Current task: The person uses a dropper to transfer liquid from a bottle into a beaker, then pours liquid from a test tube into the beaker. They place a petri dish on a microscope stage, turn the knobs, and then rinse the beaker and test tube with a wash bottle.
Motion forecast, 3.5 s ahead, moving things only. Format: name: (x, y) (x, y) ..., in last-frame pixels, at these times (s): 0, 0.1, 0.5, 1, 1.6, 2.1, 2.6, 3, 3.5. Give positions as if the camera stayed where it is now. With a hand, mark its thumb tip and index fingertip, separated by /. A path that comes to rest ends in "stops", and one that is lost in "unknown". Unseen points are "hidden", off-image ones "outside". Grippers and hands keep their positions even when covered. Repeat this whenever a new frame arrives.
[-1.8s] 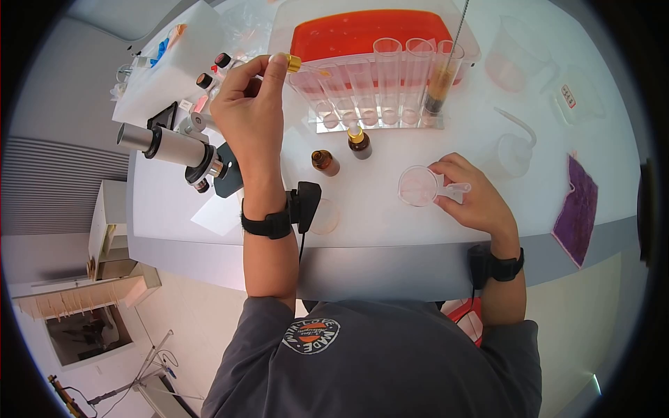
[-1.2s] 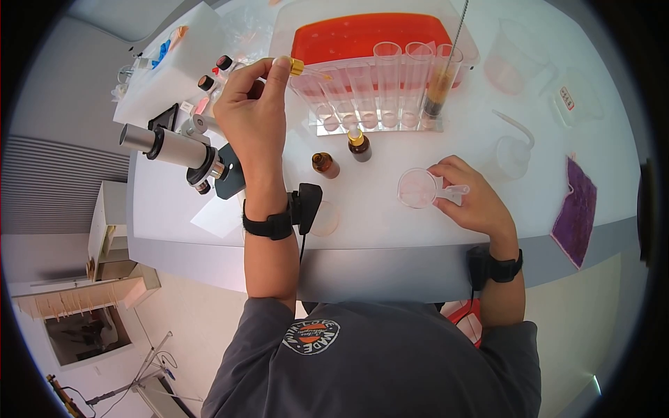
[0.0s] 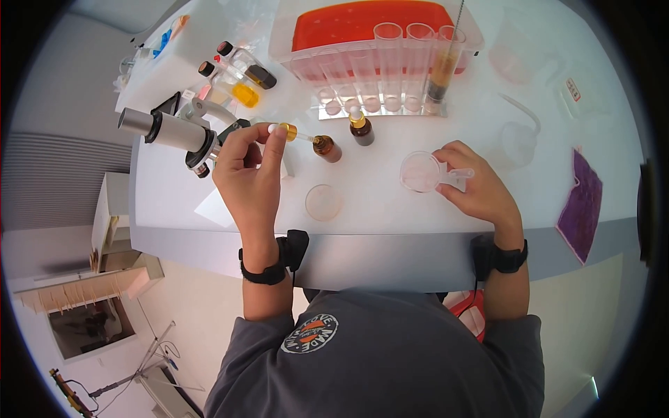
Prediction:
gold-collared dropper with white bulb: (290, 132) (293, 132) (319, 141) stops
gold-collared dropper with white bulb: (356, 118) (356, 118) (356, 118) (360, 117) (351, 106) (324, 98) (314, 93) (269, 55) (280, 56)
left hand: (282, 130)/(274, 131) (288, 131)/(279, 130) (317, 133)/(303, 116) (357, 114)/(352, 104) (346, 101)/(333, 94) (316, 90)/(302, 90) (304, 86)/(291, 86) (251, 50)/(251, 55) (267, 50)/(263, 56)

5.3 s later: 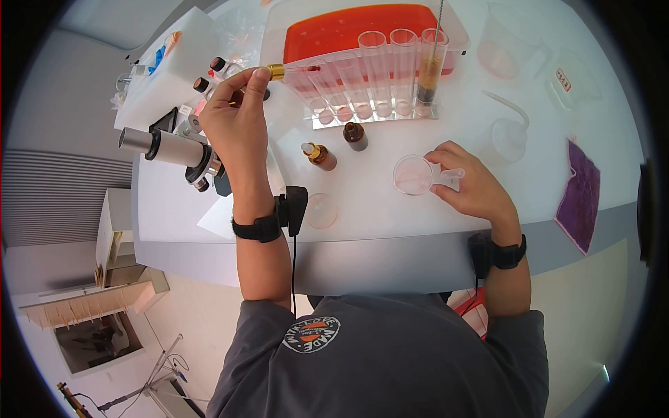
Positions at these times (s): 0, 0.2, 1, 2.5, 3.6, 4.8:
gold-collared dropper with white bulb: (275, 72) (276, 72) (276, 72) (347, 124) stops
clear test tube: (330, 89) (330, 89) (330, 89) (330, 89) (325, 90) (269, 182)
left hand: (264, 69)/(257, 74) (264, 68)/(258, 72) (264, 68)/(259, 73) (346, 125)/(339, 114) (324, 90)/(311, 72) (277, 157)/(268, 128)

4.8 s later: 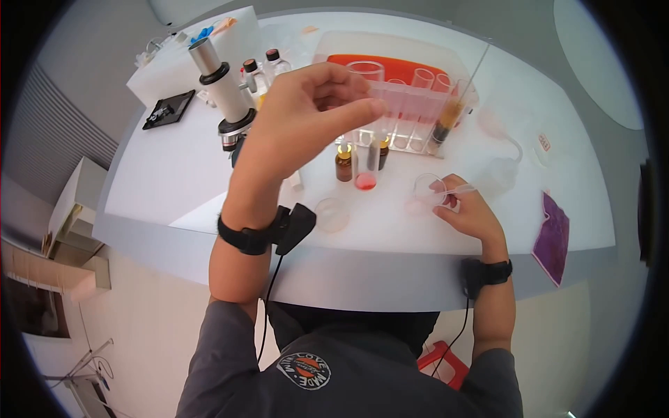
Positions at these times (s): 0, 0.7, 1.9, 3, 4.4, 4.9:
clear test tube: (366, 125) (369, 118) (368, 108) (371, 119) stops
left hand: (379, 109)/(367, 92) (371, 93)/(366, 83) (381, 86)/(366, 78) (385, 101)/(369, 81) (388, 102)/(374, 83) (384, 96)/(372, 84)
right hand: (437, 211)/(434, 190) (436, 211)/(433, 191) (435, 212)/(431, 192) (424, 217)/(426, 190) stops

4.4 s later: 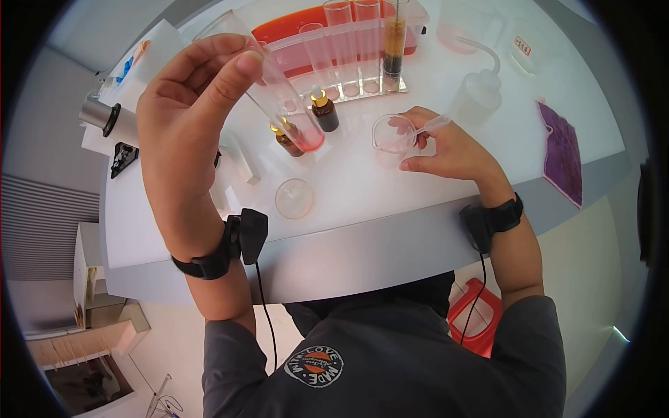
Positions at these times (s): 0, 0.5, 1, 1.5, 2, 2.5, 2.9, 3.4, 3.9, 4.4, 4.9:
clear test tube: (273, 86) (273, 85) (271, 86) (271, 88) (273, 82) (271, 86) (277, 86) (276, 87) (280, 97) (277, 88) (256, 95)
left hand: (256, 58)/(245, 44) (252, 53)/(245, 45) (242, 53)/(246, 50) (239, 55)/(242, 49) (245, 59)/(243, 45) (243, 58)/(243, 48) (255, 61)/(254, 50) (260, 63)/(254, 51) (247, 57)/(256, 52) (258, 62)/(256, 47) (265, 86)/(245, 68)
right hand: (405, 167)/(395, 125) (405, 167)/(394, 126) (407, 167)/(394, 128) (405, 167)/(395, 128) (405, 168)/(394, 128) (408, 169)/(394, 130) (405, 168)/(395, 130) (405, 168)/(394, 129) (405, 168)/(394, 129) (406, 165)/(395, 122) (422, 149)/(410, 97)

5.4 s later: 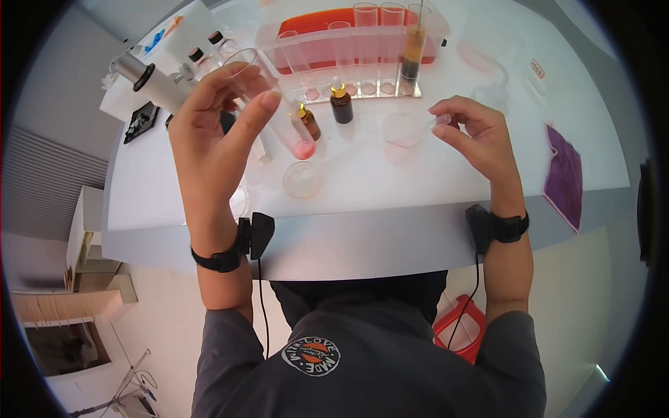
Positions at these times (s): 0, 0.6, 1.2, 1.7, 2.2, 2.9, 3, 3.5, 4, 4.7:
clear test tube: (275, 107) (260, 111) (266, 118) (285, 123) (342, 123) (359, 114) (359, 113) (364, 94) (367, 84) (367, 94)
clear plastic pipette: (422, 130) (422, 123) (442, 116) (451, 112) (449, 109) (439, 109) (439, 109) (438, 110) (434, 115) (436, 107)
left hand: (274, 99)/(252, 73) (269, 109)/(242, 83) (282, 128)/(255, 96) (300, 136)/(277, 102) (351, 138)/(367, 104) (363, 134)/(388, 106) (364, 134)/(390, 107) (380, 126)/(400, 110) (376, 124)/(410, 114) (381, 113)/(402, 101)
right hand: (435, 129)/(433, 115) (441, 117)/(445, 112) (462, 102)/(465, 100) (471, 101)/(473, 94) (476, 95)/(477, 86) (465, 98)/(465, 93) stops

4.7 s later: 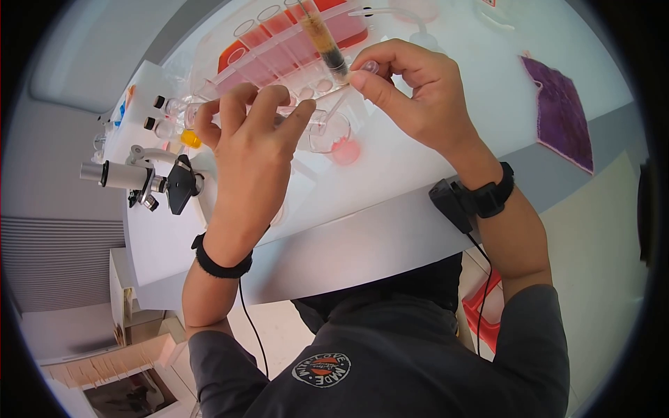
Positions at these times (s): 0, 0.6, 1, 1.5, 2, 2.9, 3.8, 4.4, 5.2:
clear test tube: (261, 120) (262, 121) (261, 126) (262, 128) (255, 120) (215, 84) (228, 91) (243, 93) (225, 102)
clear plastic pipette: (344, 96) (344, 101) (347, 96) (352, 103) (350, 104) (346, 106) (341, 108) (345, 110) (333, 128)
left hand: (285, 131)/(302, 108) (289, 139)/(305, 115) (287, 138)/(303, 114) (283, 137)/(302, 113) (284, 135)/(292, 108) (205, 66)/(194, 60) (222, 78)/(208, 72) (237, 89)/(215, 71) (331, 167)/(298, 118)
right hand: (353, 82)/(356, 70) (357, 80)/(360, 70) (362, 70)/(369, 67) (366, 75)/(374, 73) (363, 76)/(371, 74) (362, 77)/(368, 75) (360, 81)/(363, 77) (358, 87)/(358, 81) (340, 116)/(340, 105)

